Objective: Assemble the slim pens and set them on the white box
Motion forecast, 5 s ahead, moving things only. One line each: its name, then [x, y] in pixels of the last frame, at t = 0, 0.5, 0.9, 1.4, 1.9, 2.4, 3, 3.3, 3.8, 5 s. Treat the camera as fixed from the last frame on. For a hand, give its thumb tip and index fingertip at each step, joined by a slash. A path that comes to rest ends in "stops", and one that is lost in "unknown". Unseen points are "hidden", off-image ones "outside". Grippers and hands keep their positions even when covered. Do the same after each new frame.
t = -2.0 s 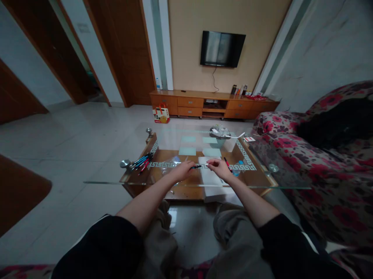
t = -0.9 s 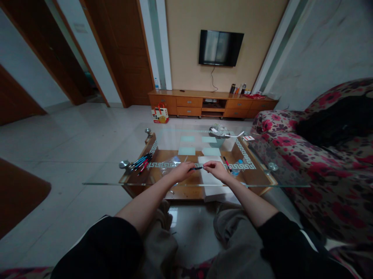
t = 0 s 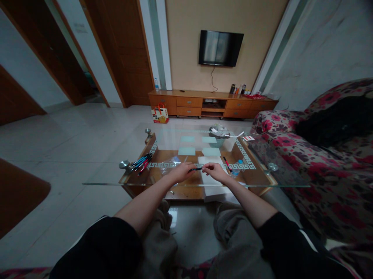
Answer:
left hand: [194, 171]/[197, 170] [195, 171]/[198, 170] [194, 170]/[197, 169] [194, 170]/[197, 169] [195, 170]/[196, 170] [194, 169]/[196, 169] [195, 171]/[195, 171] [194, 171]/[194, 171] [194, 174]/[197, 168] [194, 179]/[199, 173]
right hand: [202, 169]/[202, 170] [203, 165]/[204, 174] [205, 165]/[205, 166] [204, 166]/[204, 167] [204, 165]/[205, 171] [204, 166]/[204, 167] [203, 166]/[204, 170] [203, 165]/[203, 170] [203, 164]/[204, 169] [209, 158]/[208, 163]

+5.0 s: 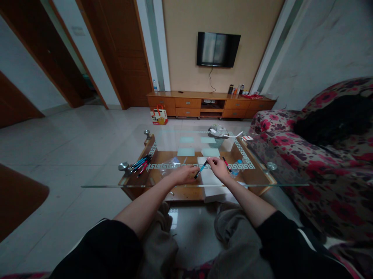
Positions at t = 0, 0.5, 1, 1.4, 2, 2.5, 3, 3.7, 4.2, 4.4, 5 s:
blue pen with black ends: [202, 168] [201, 168] [200, 164] [230, 156] [230, 164] [228, 163] hidden hidden hidden [229, 165] [229, 165]
red pen: hidden hidden hidden hidden hidden hidden hidden [141, 166] [166, 161] [178, 164] [191, 167]
black pen grip section: hidden hidden hidden hidden hidden hidden hidden hidden [172, 160] [184, 163] [197, 167]
left hand: [194, 180]/[199, 174] [193, 179]/[198, 174] [194, 179]/[200, 170] [193, 175]/[198, 165] [193, 174]/[198, 168] [184, 167]/[187, 162] [148, 166]/[147, 163] [144, 168]/[145, 167] [165, 166]/[169, 163] [180, 165]/[182, 164] [192, 171]/[194, 167]
right hand: [209, 158]/[208, 163] [206, 160]/[206, 164] [200, 165]/[201, 166] [228, 155]/[227, 153] [231, 162]/[229, 163] [230, 162]/[229, 164] [230, 158]/[229, 157] [229, 159]/[227, 158] [217, 160]/[215, 159] [209, 163]/[207, 165] [202, 162]/[204, 173]

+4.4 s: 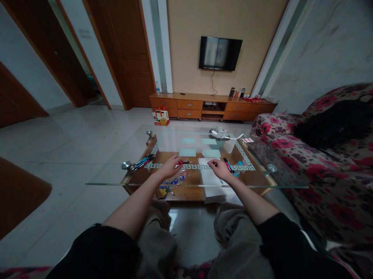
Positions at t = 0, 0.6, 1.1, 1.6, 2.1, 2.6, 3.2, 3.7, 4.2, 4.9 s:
red pen: [180, 164] [192, 167] stops
black pen grip section: [186, 163] [198, 167] stops
left hand: [182, 165]/[183, 164] [194, 170]/[196, 166] [194, 169]/[194, 169] [194, 170]/[193, 170] [194, 170]/[193, 169] [194, 170]/[193, 170] [194, 170]/[193, 171] [194, 170]/[193, 171] [193, 170]/[193, 171] [192, 170]/[190, 171]
right hand: [210, 163]/[208, 165] [203, 163]/[205, 173] [201, 165]/[202, 173] [200, 166]/[201, 173] [199, 166]/[200, 173] [199, 170]/[200, 170] [203, 163]/[205, 173] [202, 165]/[203, 173] [201, 168]/[202, 172] [208, 165]/[209, 165]

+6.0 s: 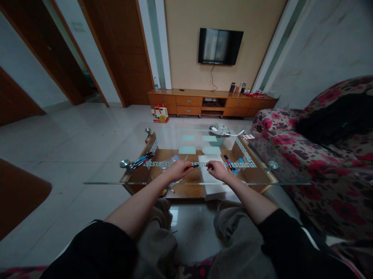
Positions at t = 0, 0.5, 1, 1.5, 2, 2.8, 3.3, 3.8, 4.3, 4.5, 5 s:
small black pen cap: hidden hidden hidden hidden hidden [205, 166] [205, 165] [203, 162] [212, 160] [212, 165] [210, 167]
left hand: [192, 169]/[190, 170] [192, 169]/[191, 169] [195, 169]/[197, 168] [196, 168]/[196, 168] [195, 168]/[196, 168] stops
right hand: [210, 170]/[206, 167] [208, 165]/[207, 156] [199, 165]/[199, 170] [199, 166]/[200, 171] [198, 168]/[198, 170] [199, 168]/[200, 167] [202, 168]/[201, 166] [201, 163]/[202, 159] [211, 161]/[209, 160] [213, 168]/[208, 162] [212, 170]/[207, 164]

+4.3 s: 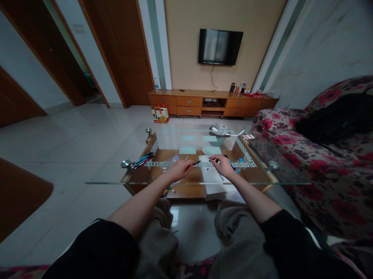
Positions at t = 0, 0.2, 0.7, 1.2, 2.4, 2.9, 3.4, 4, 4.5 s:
small black pen cap: [212, 160] [213, 164] [210, 167] stops
right hand: [211, 161]/[210, 160] [213, 168]/[209, 162] [212, 170]/[207, 164] [211, 168]/[208, 159] [200, 167]/[203, 170] [200, 166]/[203, 169] [202, 168]/[202, 167] [203, 168]/[201, 163] [202, 168]/[201, 163]

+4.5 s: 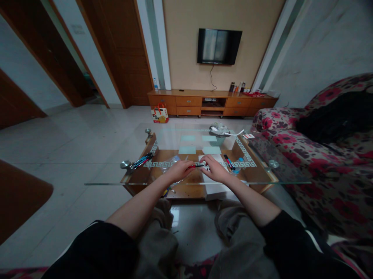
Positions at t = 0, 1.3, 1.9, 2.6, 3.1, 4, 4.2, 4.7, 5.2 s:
black pen grip section: [200, 165] [204, 160] [215, 158] [213, 166] [213, 166] hidden hidden hidden hidden
right hand: [202, 168]/[200, 163] [205, 159]/[205, 159] [215, 156]/[216, 155] [215, 167]/[212, 165] [215, 169]/[211, 166] [205, 165]/[203, 160] [204, 168]/[201, 165] [204, 168]/[202, 165] [209, 164]/[208, 163]

